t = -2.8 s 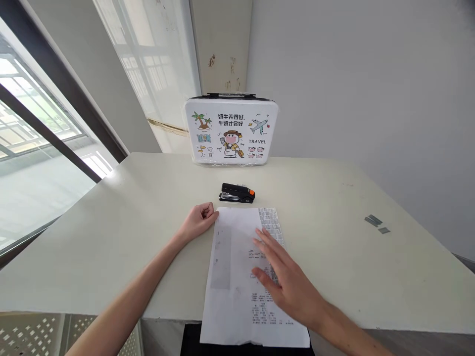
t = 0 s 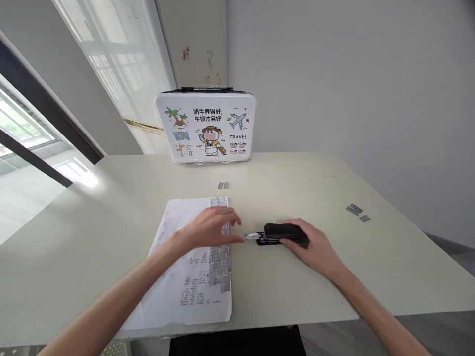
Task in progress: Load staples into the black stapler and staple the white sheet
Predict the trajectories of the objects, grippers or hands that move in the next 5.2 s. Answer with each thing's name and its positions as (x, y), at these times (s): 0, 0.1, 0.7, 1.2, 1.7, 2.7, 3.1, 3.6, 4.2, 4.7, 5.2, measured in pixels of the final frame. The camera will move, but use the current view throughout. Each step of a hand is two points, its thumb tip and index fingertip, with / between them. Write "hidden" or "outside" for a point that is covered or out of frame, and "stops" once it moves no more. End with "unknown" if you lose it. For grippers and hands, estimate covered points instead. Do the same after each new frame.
silver strip of staples: (220, 186) (220, 186) (228, 198) (238, 213) (255, 234) stops
left hand: (242, 236)/(238, 226) (233, 206)/(229, 201) (214, 185)/(217, 185) (236, 215)/(242, 211) (255, 237)/(257, 225) (255, 237)/(255, 238) (256, 239)/(255, 240) (253, 237)/(254, 239) (254, 235)/(247, 240) (254, 238)/(247, 240) (255, 238)/(251, 236)

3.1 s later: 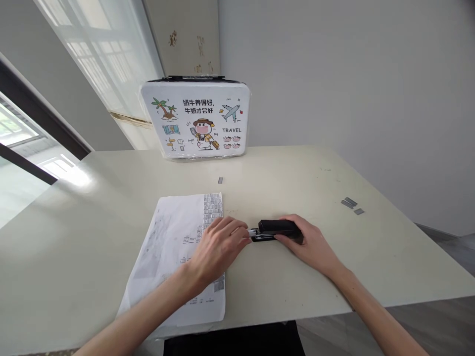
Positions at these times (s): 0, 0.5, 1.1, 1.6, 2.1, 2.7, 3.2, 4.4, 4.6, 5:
left hand: (249, 237)/(248, 238) (246, 235)/(247, 237) (247, 233)/(241, 238) (248, 236)/(240, 238) (248, 235)/(245, 234) (248, 230)/(245, 229) (249, 234)/(248, 236) (252, 238)/(253, 233) (263, 238)/(262, 225) (238, 242)/(238, 223)

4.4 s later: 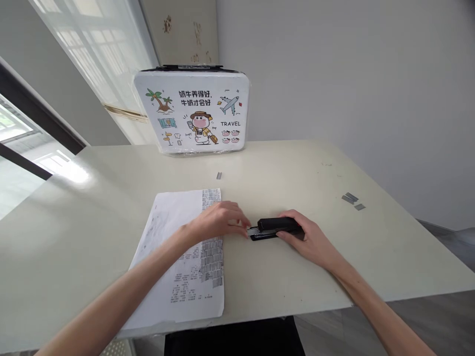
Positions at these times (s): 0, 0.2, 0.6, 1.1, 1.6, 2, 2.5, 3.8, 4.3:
black stapler with orange button: (278, 228) (279, 228) (277, 228) (276, 232) (288, 240) (301, 243) (290, 246) (281, 248) (323, 236)
white printed sheet: (181, 252) (181, 252) (181, 252) (175, 268) (219, 243) (235, 230) (241, 225) stops
left hand: (251, 234)/(251, 229) (262, 234)/(260, 221) (235, 238)/(236, 219) (167, 325)/(204, 290) (214, 288)/(261, 271) (239, 269)/(278, 261) (250, 264)/(284, 259) stops
right hand: (278, 230)/(277, 223) (280, 229)/(279, 224) (278, 231)/(277, 225) (278, 234)/(276, 227) (293, 244)/(288, 235) (305, 244)/(296, 234) (276, 225)/(264, 214) (271, 227)/(263, 216) (269, 225)/(259, 209)

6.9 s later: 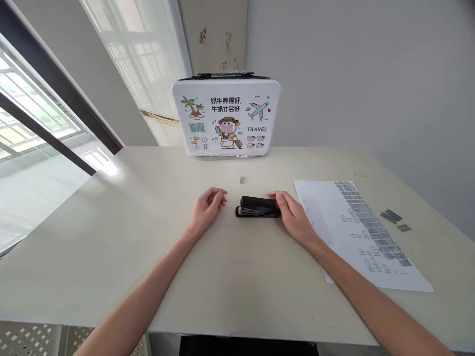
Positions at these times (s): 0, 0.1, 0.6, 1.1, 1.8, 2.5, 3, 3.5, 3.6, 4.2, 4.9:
black stapler with orange button: (258, 208) (259, 207) (258, 208) (249, 216) (265, 203) (235, 187) (231, 184) stops
silver strip of staples: hidden hidden hidden hidden hidden (217, 208) (226, 208) (340, 179) (362, 187) (376, 209) (376, 209)
left hand: (223, 192)/(227, 197) (223, 192)/(226, 197) (217, 188)/(221, 192) (219, 193)/(231, 195) (242, 216)/(245, 199) (210, 192)/(221, 192) (215, 191)/(231, 191) (222, 195)/(229, 196) (225, 196)/(230, 197) (228, 196)/(231, 199) (231, 198)/(232, 200)
right hand: (278, 196)/(268, 198) (279, 195)/(270, 197) (262, 212)/(264, 207) (263, 223)/(248, 228) (266, 208)/(271, 201) (238, 189)/(242, 182) (224, 215)/(229, 215) (339, 179)/(342, 183) (363, 184)/(366, 185) (313, 190)/(315, 194) (300, 199)/(299, 207)

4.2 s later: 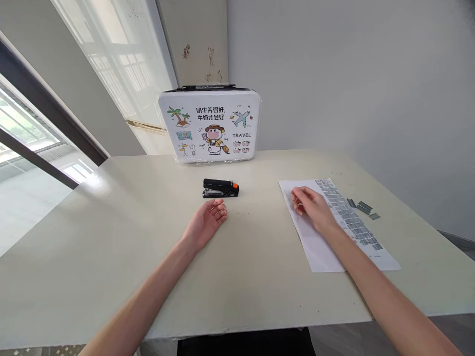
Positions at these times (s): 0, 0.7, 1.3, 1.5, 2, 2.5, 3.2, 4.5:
white printed sheet: (330, 223) (323, 225) (323, 226) (325, 226) (267, 261) (225, 269) (223, 263) (223, 263)
left hand: (217, 201)/(220, 202) (220, 202)/(221, 204) (220, 204)/(221, 205) (220, 204)/(221, 206) (240, 225)/(244, 224) (226, 223)/(227, 216) (195, 211)/(187, 214) (193, 207)/(189, 209)
right hand: (295, 190)/(297, 193) (283, 199)/(284, 206) (291, 198)/(291, 202) (307, 212)/(302, 197) (257, 251)/(253, 225) (237, 236)/(232, 222) (286, 196)/(285, 198) (286, 198)/(281, 200)

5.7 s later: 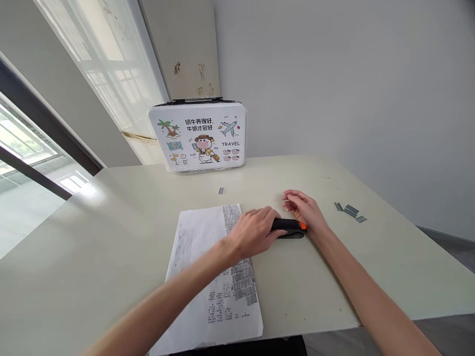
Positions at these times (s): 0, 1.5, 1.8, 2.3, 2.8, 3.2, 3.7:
silver strip of staples: (221, 191) (223, 189) (250, 205) (254, 220) (256, 218) (252, 222) (257, 231)
left hand: (284, 230)/(278, 223) (223, 189)/(221, 191) (245, 207)/(244, 206) (255, 221)/(253, 237) (250, 225)/(247, 216) (254, 226)/(256, 220) (257, 233)/(256, 232)
right hand: (287, 194)/(285, 196) (285, 195)/(280, 204) (284, 196)/(280, 203) (266, 223)/(254, 219) (262, 217)/(262, 220) (257, 217)/(259, 215) (287, 201)/(284, 205)

